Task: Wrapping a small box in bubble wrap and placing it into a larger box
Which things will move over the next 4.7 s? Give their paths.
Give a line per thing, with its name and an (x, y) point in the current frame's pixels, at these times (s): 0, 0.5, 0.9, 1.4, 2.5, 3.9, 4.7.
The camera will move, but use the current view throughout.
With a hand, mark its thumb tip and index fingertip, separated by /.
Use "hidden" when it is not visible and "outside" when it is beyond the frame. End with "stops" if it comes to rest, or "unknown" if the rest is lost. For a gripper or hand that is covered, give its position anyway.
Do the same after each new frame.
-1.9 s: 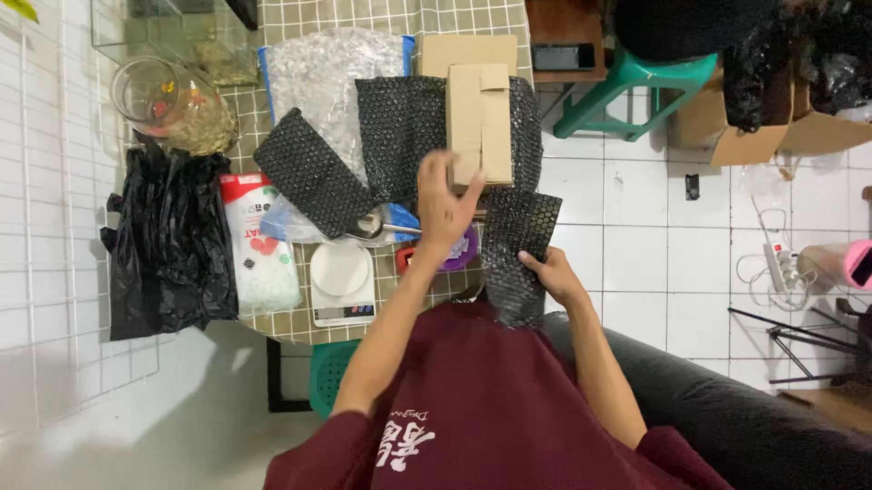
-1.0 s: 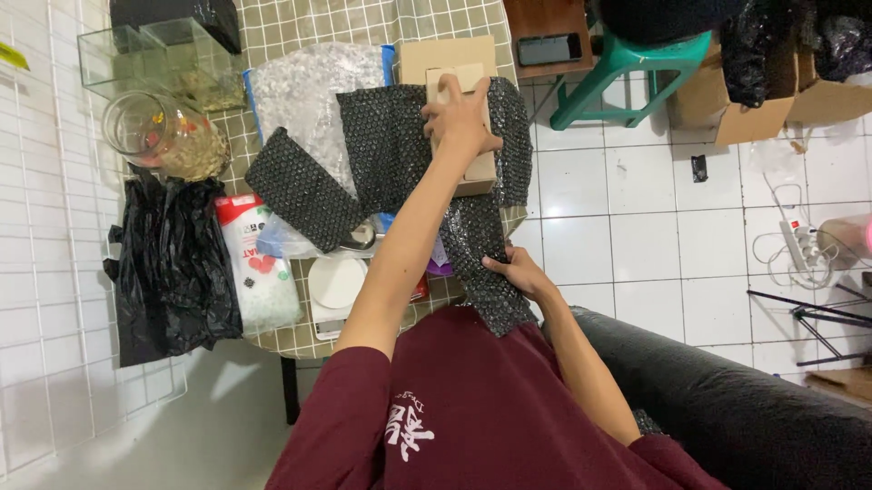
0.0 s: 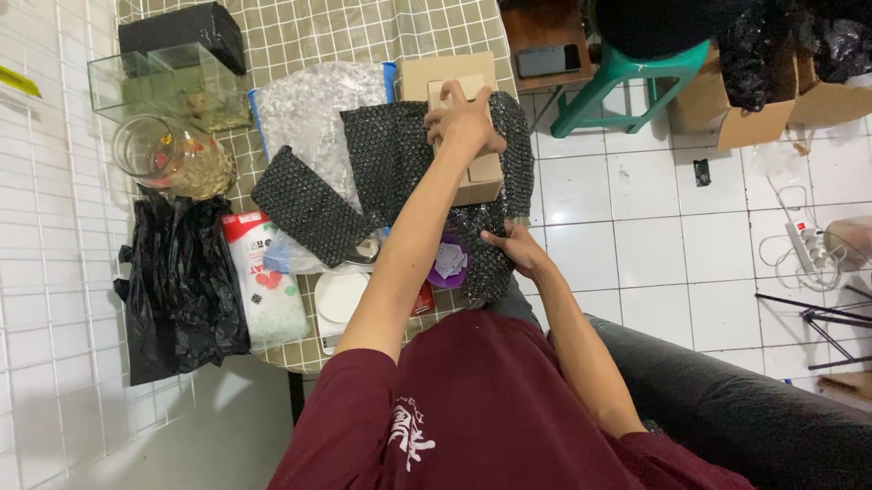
small cardboard box: (466, 139) (465, 144) (465, 144) (465, 147) (458, 128) (458, 118) (463, 114)
black bubble wrap strip: (488, 245) (482, 241) (475, 247) (483, 241) (462, 177) (460, 165) (458, 174)
left hand: (491, 148)/(484, 104) (497, 155)/(483, 101) (503, 163)/(483, 99) (506, 164)/(488, 107) (471, 180)/(456, 126) (517, 142)/(469, 115) (527, 140)/(484, 114)
right hand: (481, 235)/(481, 234) (479, 231)/(490, 234) (468, 256)/(477, 250) (488, 242)/(514, 221) (479, 129)/(472, 144) (482, 105)/(485, 100) (344, 150)/(345, 138)

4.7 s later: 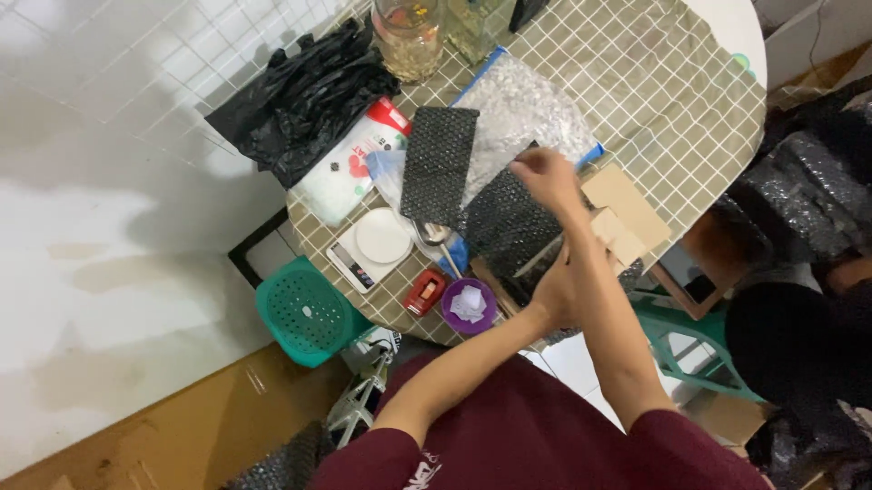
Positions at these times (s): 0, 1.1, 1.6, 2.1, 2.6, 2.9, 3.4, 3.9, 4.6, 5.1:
small cardboard box: (604, 245) (608, 252) (609, 252) (619, 262) (614, 264) (615, 262) (610, 257) (611, 254) (611, 252) (616, 247)
black bubble wrap strip: (548, 269) (520, 277) (518, 280) (523, 284) (528, 285) (532, 283) (536, 276) (539, 273) (538, 273) (546, 274)
black bubble wrap strip: (439, 165) (745, 231) (704, 222) (703, 211) (660, 216) (660, 217) (657, 213) (662, 215) (681, 196) (666, 222)
left hand: (616, 313)/(614, 262) (627, 289)/(623, 244) (619, 281)/(611, 227) (626, 297)/(613, 251) (622, 300)/(606, 256) (624, 295)/(609, 252) (621, 288)/(609, 243) (623, 285)/(608, 239) (626, 283)/(620, 234) (635, 286)/(617, 231)
right hand: (508, 164)/(517, 156) (783, 230)/(757, 222) (711, 218)/(692, 217) (700, 219)/(684, 203) (651, 230)/(620, 229) (650, 222)/(617, 224) (643, 219)/(622, 214) (627, 219)/(627, 233) (690, 175)/(678, 173) (654, 232)/(643, 214)

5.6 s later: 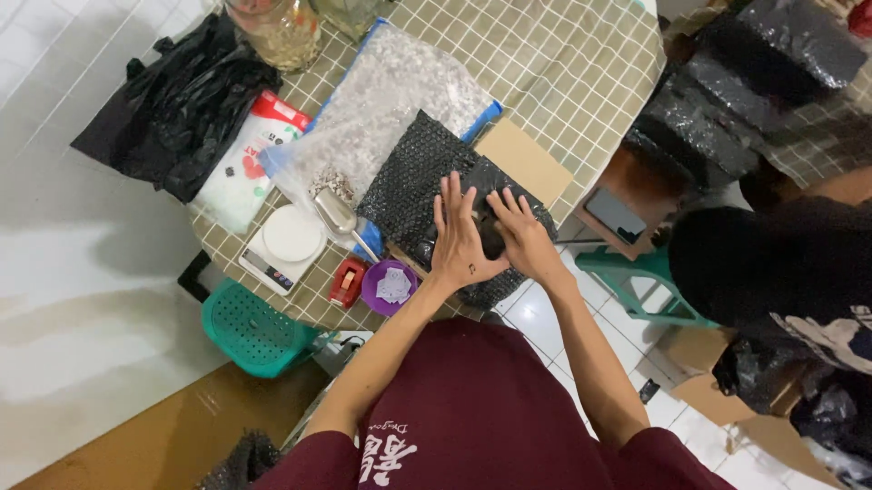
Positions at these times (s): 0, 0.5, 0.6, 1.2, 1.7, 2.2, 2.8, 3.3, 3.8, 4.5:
black bubble wrap strip: (474, 256) (452, 262) stops
black bubble wrap strip: (499, 199) (497, 203) (496, 202) (484, 206) stops
left hand: (512, 252)/(474, 186) (465, 236)/(483, 191) (454, 239)/(479, 196) (451, 237)/(470, 192) (452, 229)/(467, 191) (411, 262)/(409, 255) stops
right hand: (496, 223)/(485, 193) (466, 236)/(480, 199) (466, 232)/(480, 201) (458, 214)/(472, 190) (449, 219)/(471, 192) (445, 217)/(464, 189) stops

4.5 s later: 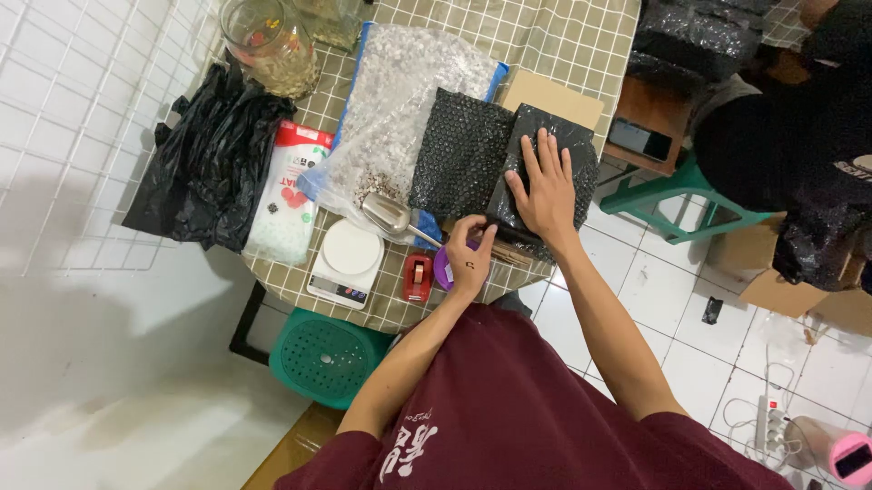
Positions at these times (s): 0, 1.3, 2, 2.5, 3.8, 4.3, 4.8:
left hand: (493, 225)/(485, 219) (496, 211)/(496, 209) (501, 209)/(498, 213) (511, 207)/(499, 209) (514, 184)/(510, 177) (513, 170)/(517, 162) (514, 171)/(509, 166)

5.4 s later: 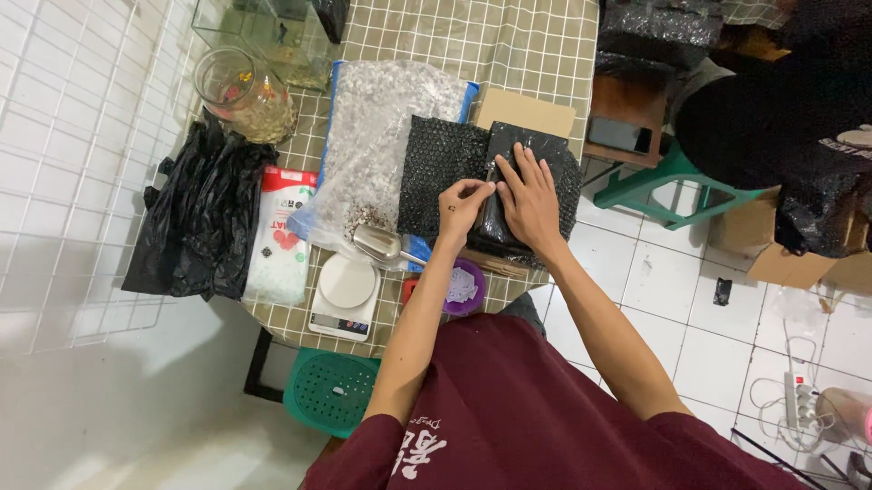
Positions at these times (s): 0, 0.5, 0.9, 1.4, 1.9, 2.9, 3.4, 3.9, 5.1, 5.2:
left hand: (495, 184)/(487, 186) (492, 181)/(488, 185) (494, 185)/(490, 187) (478, 248)/(473, 243) (476, 239)/(472, 233) (476, 204)/(471, 205) (490, 143)/(495, 114) (484, 138)/(494, 131) (509, 128)/(521, 131) (509, 128)/(520, 129)
right hand: (497, 183)/(495, 157) (501, 177)/(496, 157) (493, 175)/(496, 149) (493, 173)/(493, 150) (494, 174)/(493, 151) (494, 176)/(494, 151) (496, 178)/(507, 152) (498, 175)/(506, 151) (501, 175)/(516, 145) (502, 175)/(516, 146)

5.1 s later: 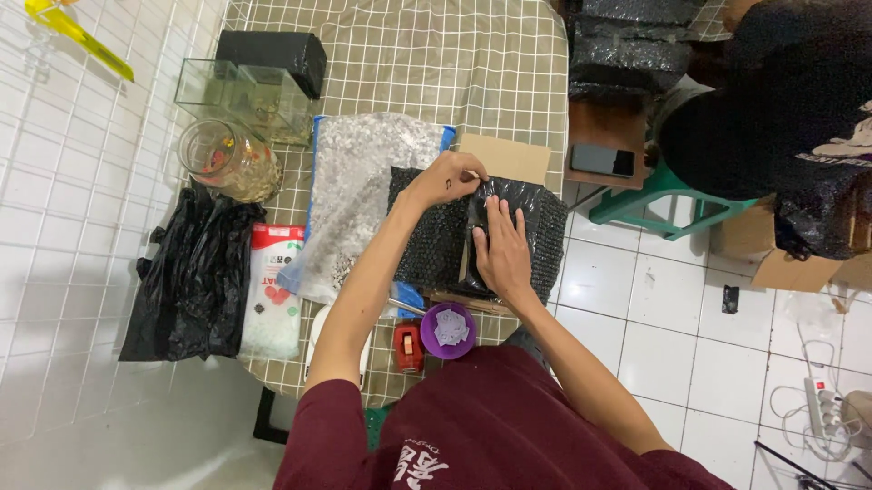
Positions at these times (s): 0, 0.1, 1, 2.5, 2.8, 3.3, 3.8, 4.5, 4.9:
right hand: (476, 229)/(487, 199) (476, 229)/(487, 200) (475, 228)/(492, 195) (493, 222)/(481, 198) (489, 224)/(482, 201) (475, 226)/(480, 208) (480, 225)/(494, 205) (478, 228)/(483, 219) (480, 228)/(486, 217)

